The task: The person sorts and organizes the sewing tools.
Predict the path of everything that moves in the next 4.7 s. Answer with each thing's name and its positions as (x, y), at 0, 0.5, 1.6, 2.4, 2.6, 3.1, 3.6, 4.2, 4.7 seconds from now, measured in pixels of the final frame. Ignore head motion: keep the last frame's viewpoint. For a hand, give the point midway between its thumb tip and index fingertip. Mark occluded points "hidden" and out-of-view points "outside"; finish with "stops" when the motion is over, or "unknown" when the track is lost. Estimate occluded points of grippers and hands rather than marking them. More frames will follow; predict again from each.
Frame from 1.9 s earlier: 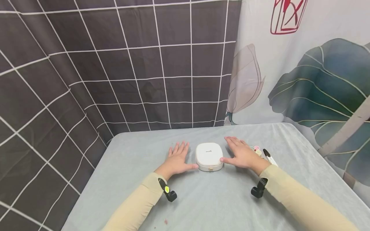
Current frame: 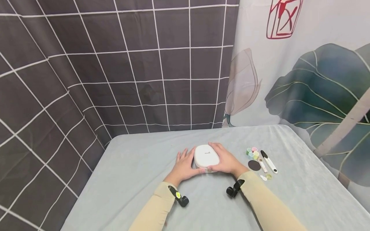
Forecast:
right hand: (211, 155) (210, 156) (211, 155) (211, 155) (211, 155) (211, 151) (211, 141) (212, 130) (213, 125)

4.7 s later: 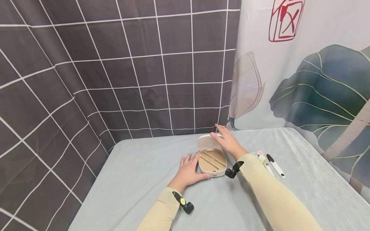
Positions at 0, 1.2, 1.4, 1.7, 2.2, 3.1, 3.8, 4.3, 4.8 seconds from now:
white hinged sewing box: (212, 159) (212, 157) (212, 157) (212, 156) (212, 156) (212, 156) (212, 155) (212, 154) (212, 151)
tan insert tray: (213, 162) (213, 162) (213, 162) (213, 162) (213, 162) (213, 162) (213, 162) (218, 163) (220, 164)
right hand: (216, 129) (213, 127) (213, 127) (215, 126) (226, 129) (222, 164) stops

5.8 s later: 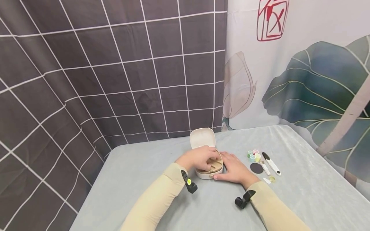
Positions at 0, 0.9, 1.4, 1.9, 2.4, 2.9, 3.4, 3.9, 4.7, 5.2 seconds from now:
white hinged sewing box: (206, 149) (208, 159) stops
tan insert tray: (213, 164) (177, 169) (178, 169) (179, 168) (171, 167) stops
left hand: (217, 165) (182, 169) (181, 173) (185, 169) (204, 167) stops
right hand: (217, 165) (218, 163) (218, 163) (218, 163) (218, 163) (217, 165) (227, 159) (251, 145) (258, 150) (257, 151)

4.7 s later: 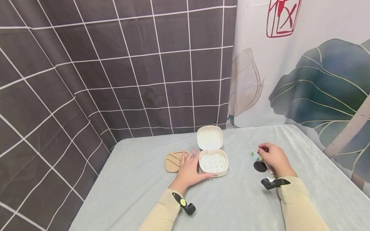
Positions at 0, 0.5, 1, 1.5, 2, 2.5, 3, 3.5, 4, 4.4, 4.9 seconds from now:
pink thread spool: (260, 150) (260, 149) (260, 150) (261, 148) (249, 141) (227, 145) (211, 151) (206, 155) stops
right hand: (262, 149) (262, 150) (262, 150) (264, 148) (252, 141) (230, 143) (213, 151) (208, 155) (206, 156) (206, 155) (218, 152)

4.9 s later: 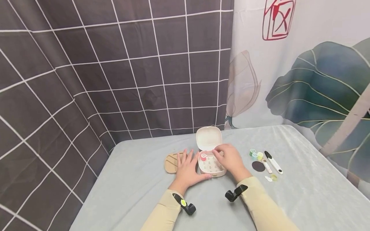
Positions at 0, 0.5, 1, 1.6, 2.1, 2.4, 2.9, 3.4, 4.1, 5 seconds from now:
yellow thread spool: (260, 156) (260, 156) (260, 156) (260, 155) (261, 154) (262, 150) (252, 147) (237, 147) (214, 154) (209, 155)
right hand: (216, 152) (247, 145) (263, 146) (264, 154) (265, 155) (266, 151) (256, 147) (241, 147) (218, 154) (213, 157)

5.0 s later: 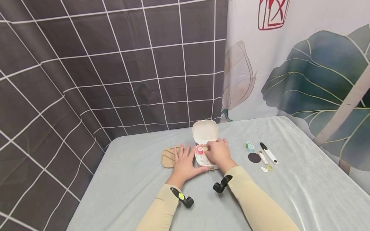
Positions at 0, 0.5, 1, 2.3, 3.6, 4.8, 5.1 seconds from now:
green thread spool: (248, 144) (248, 144) hidden (249, 143) (218, 142) (210, 149) (210, 149)
right hand: (209, 151) (210, 150) (231, 140) (252, 143) (219, 142) (212, 150) (212, 149)

